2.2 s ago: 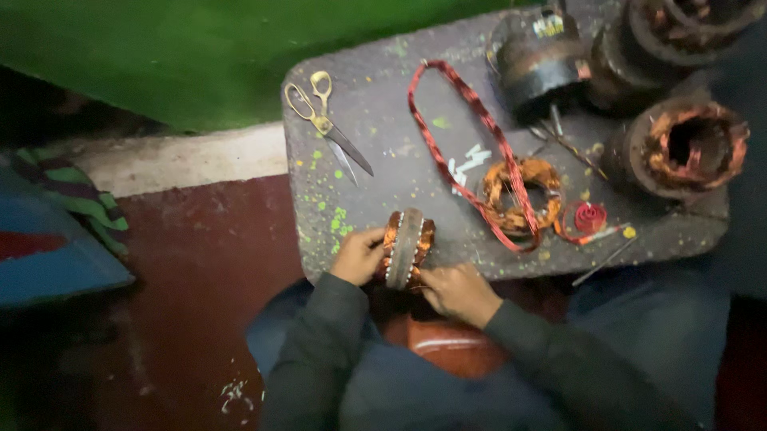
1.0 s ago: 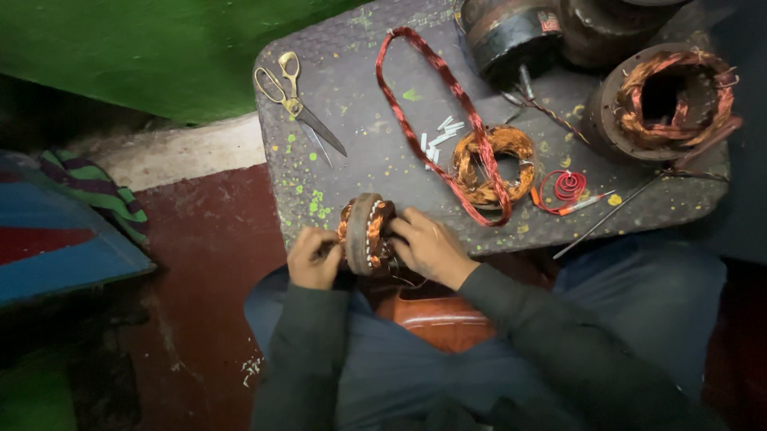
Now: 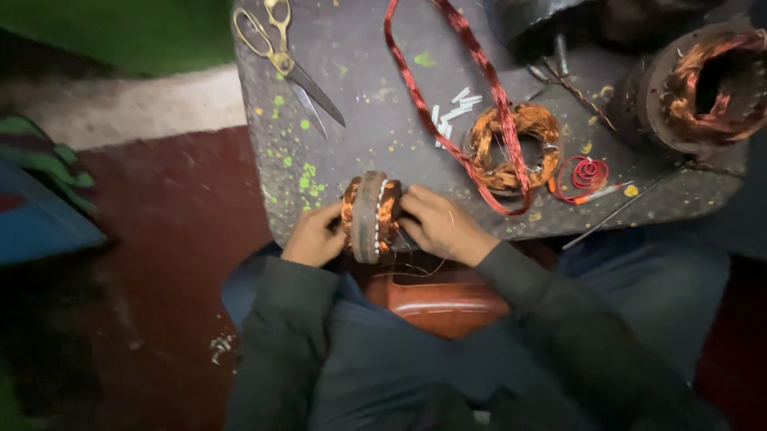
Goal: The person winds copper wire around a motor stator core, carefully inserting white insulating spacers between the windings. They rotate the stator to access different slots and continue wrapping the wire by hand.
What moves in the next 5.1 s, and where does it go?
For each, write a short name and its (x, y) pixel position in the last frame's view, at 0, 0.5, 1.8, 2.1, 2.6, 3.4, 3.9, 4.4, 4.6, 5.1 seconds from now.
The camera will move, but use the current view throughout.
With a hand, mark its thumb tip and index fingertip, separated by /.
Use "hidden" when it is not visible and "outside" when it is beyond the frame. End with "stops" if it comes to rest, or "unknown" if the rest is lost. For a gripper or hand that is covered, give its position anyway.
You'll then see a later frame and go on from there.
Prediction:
left hand: (347, 224)/(353, 201) (356, 230)/(362, 214) (356, 222)/(359, 214) (355, 225)/(359, 210) (355, 229)/(358, 217) (353, 233)/(362, 214) (347, 227)/(346, 219) (359, 218)/(351, 189) (361, 218)/(355, 198) (355, 214)/(353, 195)
right hand: (405, 225)/(404, 209) (405, 227)/(400, 206) (401, 234)/(400, 219) (401, 225)/(401, 215) (400, 230)/(399, 217) (405, 234)/(403, 224) (399, 236)/(401, 224) (399, 240)/(401, 226) (403, 236)/(401, 225) (418, 235)/(414, 219)

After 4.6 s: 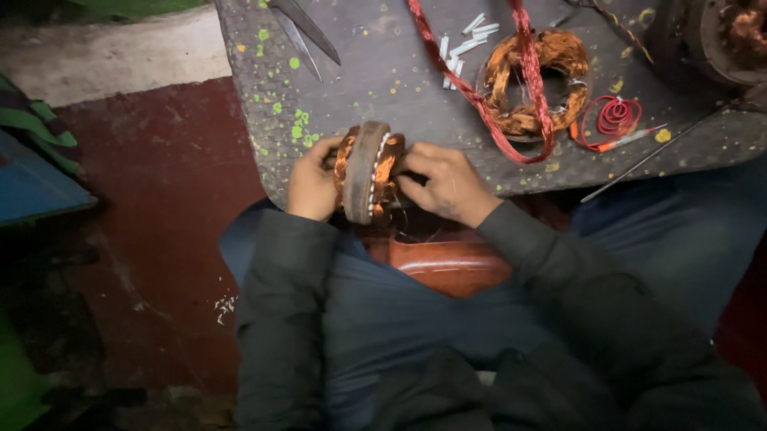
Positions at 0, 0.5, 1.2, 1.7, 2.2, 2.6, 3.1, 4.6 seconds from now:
left hand: (357, 164)/(350, 142) (349, 159)/(347, 138) (358, 168)/(353, 139) (350, 170)/(352, 139) (351, 170)/(353, 138) (355, 166)/(354, 140) (354, 167)/(355, 146) (348, 179)/(353, 167)
right hand: (402, 181)/(401, 168) (419, 179)/(414, 161) (403, 172)/(396, 164) (399, 172)/(402, 165) (395, 177)/(394, 149) (392, 174)/(393, 146) (390, 174)/(395, 150) (393, 203)/(404, 196)

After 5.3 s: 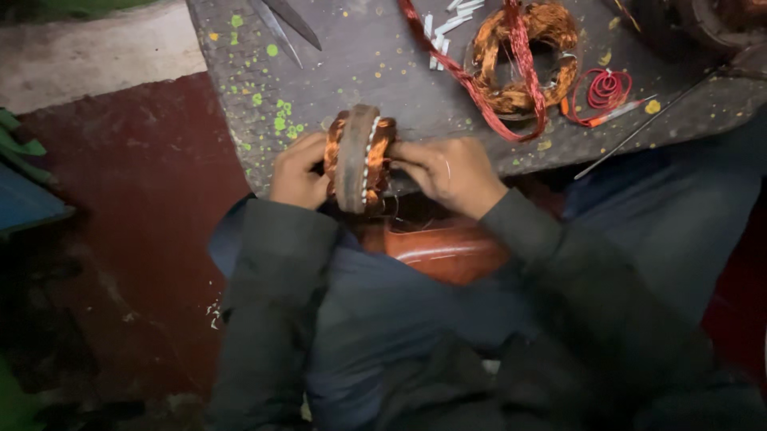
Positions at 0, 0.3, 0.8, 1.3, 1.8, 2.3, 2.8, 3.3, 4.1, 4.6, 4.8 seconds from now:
small copper-wound stator core with white spacers: (358, 159) (362, 160) (363, 160) (355, 149) (353, 146) (358, 143) (359, 146) (356, 147) (354, 143) (352, 149) (355, 151)
left hand: (345, 163)/(344, 146) (348, 162)/(346, 145) (345, 157)/(347, 145) (335, 138)/(337, 135) (344, 151)/(352, 128) (335, 134)/(345, 132) (336, 142)/(342, 118) (339, 151)/(344, 125) (340, 143)/(340, 124) (339, 157)/(340, 137) (340, 156)/(343, 136)
right hand: (401, 165)/(393, 150) (389, 170)/(387, 168) (401, 185)/(394, 163) (402, 186)/(382, 166) (407, 182)/(377, 158) (406, 180)/(383, 149) (408, 180)/(380, 154) (405, 182)/(381, 148) (404, 182)/(375, 156) (405, 173)/(377, 137) (418, 163)/(390, 133)

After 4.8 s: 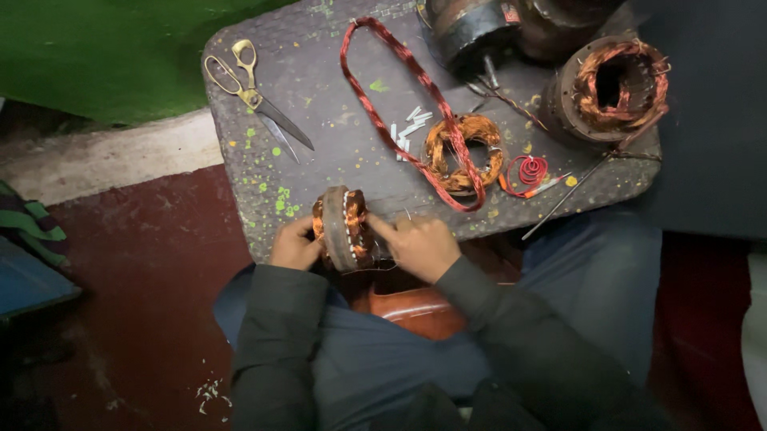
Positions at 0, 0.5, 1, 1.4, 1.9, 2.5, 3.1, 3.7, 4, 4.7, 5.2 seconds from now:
left hand: (330, 233)/(333, 217) (317, 216)/(316, 208) (327, 243)/(328, 229) (327, 235)/(322, 232) (356, 275)/(335, 236) (353, 276)/(332, 248) (347, 273)/(327, 246) (351, 273)/(344, 242) (343, 271)/(339, 249) (334, 270)/(328, 251) (329, 269)/(323, 249)
right hand: (393, 237)/(369, 214) (378, 237)/(365, 222) (374, 237)/(363, 224) (385, 238)/(374, 228) (363, 237)/(368, 221) (372, 235)/(370, 222) (368, 236)/(370, 224) (367, 242)/(363, 225) (377, 239)/(369, 227) (382, 237)/(372, 230) (376, 242)/(369, 235)

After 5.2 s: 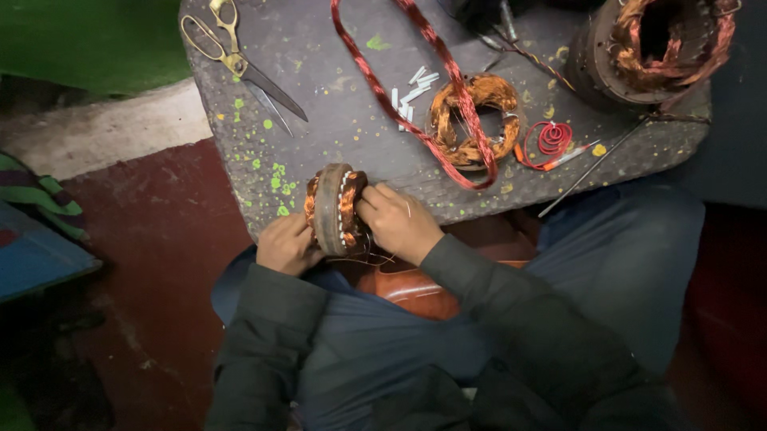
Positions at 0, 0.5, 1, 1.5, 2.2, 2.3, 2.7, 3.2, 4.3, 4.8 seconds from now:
left hand: (326, 249)/(319, 229) (331, 250)/(325, 231) (337, 246)/(327, 222) (330, 246)/(325, 229) (335, 251)/(325, 225) (336, 250)/(325, 225) (338, 252)/(329, 223) (338, 251)/(326, 216) (341, 253)/(327, 219) (293, 225)/(283, 205)
right hand: (374, 220)/(366, 213) (376, 221)/(364, 206) (377, 224)/(362, 207) (359, 209)/(371, 189) (369, 211)/(362, 188) (365, 210)/(361, 188) (358, 220)/(358, 212) (365, 224)/(366, 212) (391, 231)/(365, 221) (385, 228)/(361, 213)

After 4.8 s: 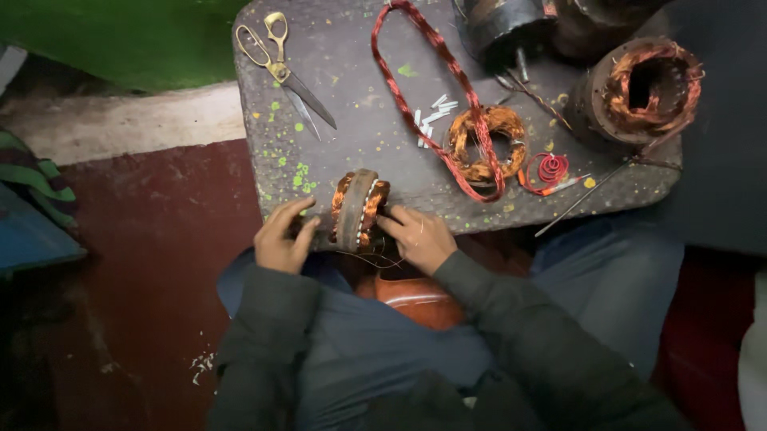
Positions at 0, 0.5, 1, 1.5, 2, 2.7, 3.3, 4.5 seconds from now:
left hand: (315, 220)/(309, 201) (330, 229)/(335, 221) (333, 228)/(340, 213) (338, 222)/(342, 205) (338, 218)/(342, 203) (330, 218)/(329, 209) (325, 242)/(334, 219) (332, 256)/(327, 234)
right hand: (398, 233)/(379, 217) (400, 244)/(376, 225) (387, 227)/(386, 217) (376, 219)/(377, 210) (379, 221)/(381, 204) (384, 224)/(377, 213) (375, 218)/(381, 204) (386, 230)/(384, 221)

